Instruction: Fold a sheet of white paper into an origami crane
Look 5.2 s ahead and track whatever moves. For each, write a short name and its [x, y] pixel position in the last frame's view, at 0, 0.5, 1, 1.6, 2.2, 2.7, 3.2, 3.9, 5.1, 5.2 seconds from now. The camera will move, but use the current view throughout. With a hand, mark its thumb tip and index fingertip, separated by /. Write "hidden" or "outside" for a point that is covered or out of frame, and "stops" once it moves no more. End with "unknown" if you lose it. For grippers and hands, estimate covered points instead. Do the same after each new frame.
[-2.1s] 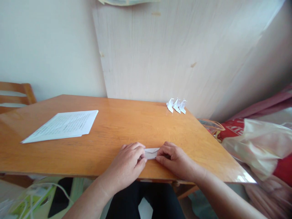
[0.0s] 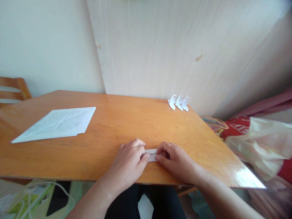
folded white paper: [151, 155] [151, 155] [151, 155] [153, 155] [156, 155] [157, 155] [153, 156] [149, 156] stops
left hand: [148, 154]/[146, 159] [147, 156]/[144, 162] [146, 157]/[147, 155] [148, 157]/[157, 156] [148, 157]/[155, 156] [148, 156]/[155, 157] [148, 156]/[153, 154] [139, 153]/[141, 157] [145, 155]/[139, 159] [148, 156]/[139, 160]
right hand: [159, 156]/[160, 158] [160, 156]/[161, 160] [160, 157]/[161, 157] [159, 157]/[161, 155] [168, 158]/[172, 156] [175, 150]/[173, 148] [151, 184]/[153, 153] [146, 195]/[153, 153] [147, 194]/[152, 153] [148, 193]/[152, 153]

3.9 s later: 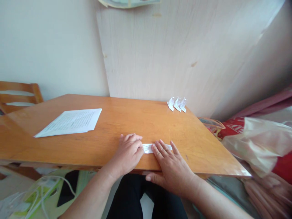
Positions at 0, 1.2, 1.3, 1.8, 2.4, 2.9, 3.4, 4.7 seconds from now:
folded white paper: [150, 148] [150, 148] [150, 148] [149, 149] [152, 149] [153, 154] [152, 153] [158, 155]
left hand: [141, 146]/[143, 150] [146, 148]/[141, 153] [149, 150]/[140, 153] [137, 150]/[133, 154] [156, 161]/[153, 144] [159, 175]/[155, 149] [157, 170]/[151, 146] [164, 173]/[156, 148]
right hand: [147, 179]/[153, 147] [148, 179]/[152, 147] [149, 179]/[152, 147] [149, 179]/[152, 147] [148, 178]/[151, 147] [151, 185]/[153, 153] [152, 184]/[153, 154] [166, 191]/[167, 161]

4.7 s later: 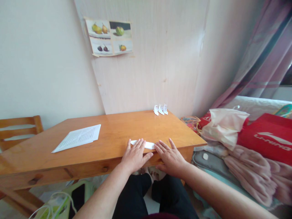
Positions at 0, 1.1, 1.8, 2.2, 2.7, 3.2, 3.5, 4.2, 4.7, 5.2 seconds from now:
left hand: [152, 154]/[147, 142] [150, 153]/[146, 142] [146, 153]/[145, 144] [148, 157]/[146, 144] [148, 164]/[146, 142] [139, 146]/[144, 141] [139, 147]/[144, 141] stops
right hand: [156, 167]/[154, 147] [159, 166]/[157, 150] [160, 159]/[157, 147] [161, 159]/[159, 148] [161, 156]/[158, 148] [153, 146]/[150, 148] [147, 147]/[145, 148] [149, 146]/[145, 148] stops

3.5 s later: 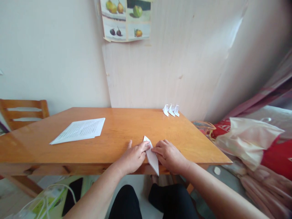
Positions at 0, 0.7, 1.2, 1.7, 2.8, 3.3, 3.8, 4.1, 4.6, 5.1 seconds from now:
left hand: [145, 152]/[152, 146] [145, 153]/[151, 147] [146, 153]/[152, 151] [146, 155]/[152, 149] [147, 156]/[150, 151] [149, 154]/[150, 152] [148, 154]/[151, 152] [145, 153]/[147, 150] [148, 146]/[145, 151] [149, 148]/[149, 143]
right hand: [155, 154]/[152, 154] [158, 153]/[153, 154] [158, 153]/[152, 154] [159, 154]/[152, 151] [160, 157]/[151, 151] [160, 154]/[153, 153] [162, 155]/[152, 152] [159, 153]/[152, 152] [155, 150]/[153, 154] [156, 150]/[153, 153]

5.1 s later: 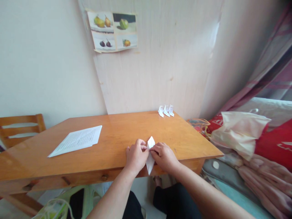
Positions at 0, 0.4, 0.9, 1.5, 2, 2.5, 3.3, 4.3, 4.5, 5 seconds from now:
folded white paper: [150, 155] [151, 154] [149, 149] [151, 154] [150, 154] [148, 154] [144, 156] [145, 161] stops
left hand: [146, 150]/[146, 145] [149, 150]/[147, 143] [148, 148]/[141, 140] [148, 153]/[146, 152] [149, 153]/[145, 151] [146, 154]/[146, 152] [147, 154]/[147, 147] [148, 155]/[149, 153] [148, 155]/[149, 153] [149, 157]/[151, 154]
right hand: [153, 151]/[150, 154] [157, 149]/[152, 144] [153, 147]/[151, 150] [152, 152]/[154, 158] [153, 153]/[154, 160] [153, 153]/[154, 159] [149, 162]/[150, 157] [151, 156]/[154, 164] [151, 157]/[154, 164] [152, 159]/[154, 165]

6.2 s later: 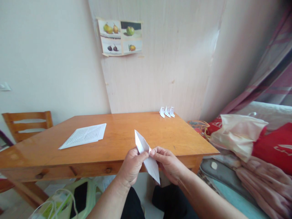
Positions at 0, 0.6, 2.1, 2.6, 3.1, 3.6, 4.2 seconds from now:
left hand: [152, 151]/[153, 151] [148, 147]/[151, 153] [145, 146]/[150, 146] [146, 146]/[151, 146] [149, 150]/[150, 150] [150, 150]/[151, 151] [150, 152]/[151, 153]

